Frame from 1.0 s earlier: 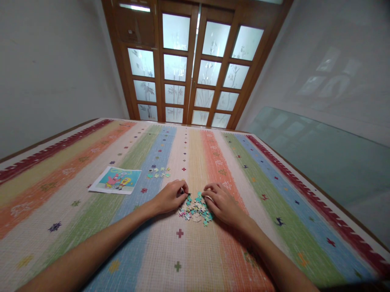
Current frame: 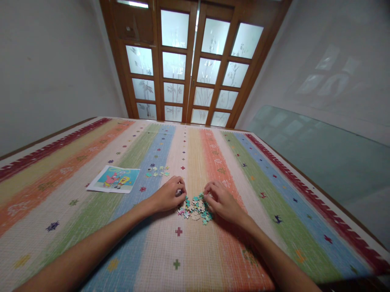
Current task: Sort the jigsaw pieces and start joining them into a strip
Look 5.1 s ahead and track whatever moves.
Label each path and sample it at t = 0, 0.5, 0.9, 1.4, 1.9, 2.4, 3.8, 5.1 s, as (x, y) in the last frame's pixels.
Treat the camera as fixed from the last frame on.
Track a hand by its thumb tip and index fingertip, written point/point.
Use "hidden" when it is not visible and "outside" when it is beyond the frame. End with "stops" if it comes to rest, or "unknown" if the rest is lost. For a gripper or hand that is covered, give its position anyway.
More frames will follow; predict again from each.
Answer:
teal jigsaw piece: hidden (196, 198) (147, 180) stops
left hand: (183, 196)/(184, 199) (191, 200)/(189, 204) (146, 180)/(144, 184) (148, 183)/(144, 183) (162, 187)/(160, 188) (192, 204)/(192, 201) (151, 176)/(155, 178) (198, 200)/(199, 201)
right hand: (206, 195)/(206, 198) (200, 201)/(199, 204) (205, 195)/(200, 196) (205, 196)/(201, 197) (205, 195)/(205, 196) (196, 199)/(197, 201) (200, 198)/(198, 200) (214, 183)/(211, 183)

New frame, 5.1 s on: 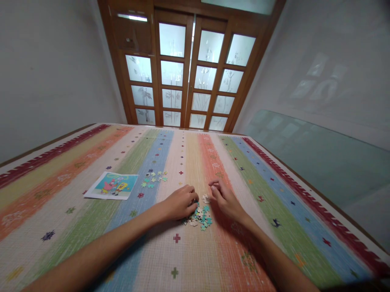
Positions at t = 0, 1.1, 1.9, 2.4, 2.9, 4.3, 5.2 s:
pale yellow-green jigsaw piece: hidden (205, 198) (199, 198) (176, 185) (165, 186) stops
left hand: (197, 205)/(197, 207) (159, 182)/(160, 182) (193, 199)/(191, 199) (173, 184)/(173, 188) (161, 187)/(160, 193) (181, 231)/(185, 226) (138, 196)/(143, 199)
right hand: (212, 188)/(209, 188) (208, 199)/(206, 200) (199, 200)/(201, 202) (202, 198)/(202, 200) (204, 197)/(203, 198) (204, 197)/(200, 201) (209, 195)/(206, 198)

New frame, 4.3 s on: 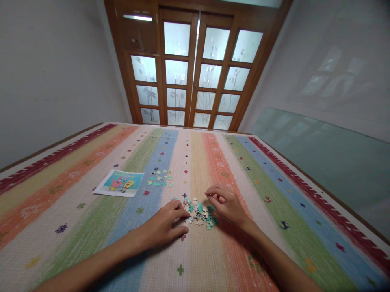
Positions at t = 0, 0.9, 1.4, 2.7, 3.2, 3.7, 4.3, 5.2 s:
left hand: (186, 229)/(191, 224) (144, 193)/(149, 196) (146, 190)/(148, 194) (169, 181)/(172, 172) (168, 182)/(173, 176) (168, 182)/(174, 177) (190, 209)/(197, 198) (199, 209)/(202, 212)
right hand: (209, 196)/(205, 199) (214, 194)/(211, 197) (214, 196)/(210, 198) (212, 198)/(210, 200) (213, 198)/(210, 200) (213, 204)/(210, 204) (215, 212)/(216, 213) (214, 202)/(208, 205)

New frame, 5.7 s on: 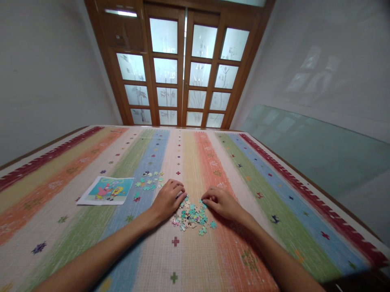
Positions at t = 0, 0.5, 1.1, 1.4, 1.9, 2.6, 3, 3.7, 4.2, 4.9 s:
turquoise jigsaw piece: hidden hidden hidden hidden hidden hidden hidden (163, 190) (142, 189) (142, 191)
left hand: (185, 193)/(185, 197) (186, 206)/(189, 205) (189, 208)/(190, 211) (190, 210)/(198, 208) (192, 209)/(196, 208) (191, 208)/(196, 208) (191, 207)/(195, 207) (161, 189)/(162, 188) (144, 192)/(146, 188) (143, 192)/(146, 190)
right hand: (204, 201)/(201, 204) (203, 210)/(202, 211) (207, 201)/(205, 206) (206, 202)/(204, 206) (200, 209)/(197, 211) (202, 209)/(200, 211) (199, 213)/(196, 215) (206, 204)/(205, 209) (207, 198)/(206, 203) (207, 196)/(209, 202)

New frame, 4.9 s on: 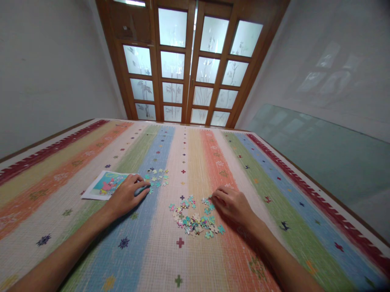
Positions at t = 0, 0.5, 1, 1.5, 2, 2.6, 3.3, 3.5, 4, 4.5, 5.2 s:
left hand: (148, 189)/(150, 187) (169, 203)/(174, 201) (186, 210)/(190, 211) (179, 210)/(184, 210) (180, 211)/(186, 212) (182, 228)/(194, 225) (182, 222)/(189, 217) (183, 222)/(191, 211) (185, 226)/(192, 223) (190, 224)/(196, 219) (161, 192)/(164, 195)
right hand: (214, 197)/(215, 203) (207, 205)/(199, 204) (199, 213)/(192, 206) (197, 223)/(189, 212) (202, 214)/(199, 210) (201, 224)/(197, 219) (200, 229)/(195, 222) (201, 221)/(199, 215) (200, 217)/(191, 217) (201, 215)/(200, 218) (200, 212)/(198, 213)

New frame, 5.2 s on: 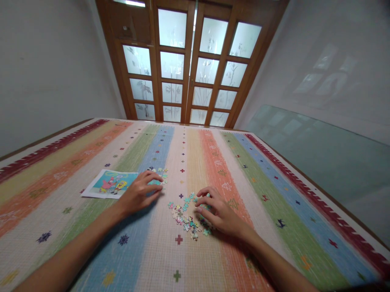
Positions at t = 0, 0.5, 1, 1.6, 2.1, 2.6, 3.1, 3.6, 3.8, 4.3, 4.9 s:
light teal jigsaw piece: (161, 184) (155, 187) (149, 189) stops
left hand: (160, 191)/(163, 193) (150, 190)/(155, 194) (171, 214)/(179, 212) (176, 213)/(181, 216) (181, 212)/(182, 217) (189, 228)/(195, 226) (196, 237)/(201, 232) (195, 239)/(199, 232) (197, 234)/(197, 232) (195, 222)/(199, 225) (192, 216)/(195, 211)
right hand: (199, 210)/(196, 211) (199, 211)/(196, 213) (192, 232)/(189, 229) (192, 223)/(186, 221) (199, 222)/(194, 224) (200, 223)/(197, 225) (206, 223)/(202, 223) (203, 221)/(202, 224) (203, 214)/(202, 219) (202, 210)/(202, 215) (196, 214)/(193, 215)

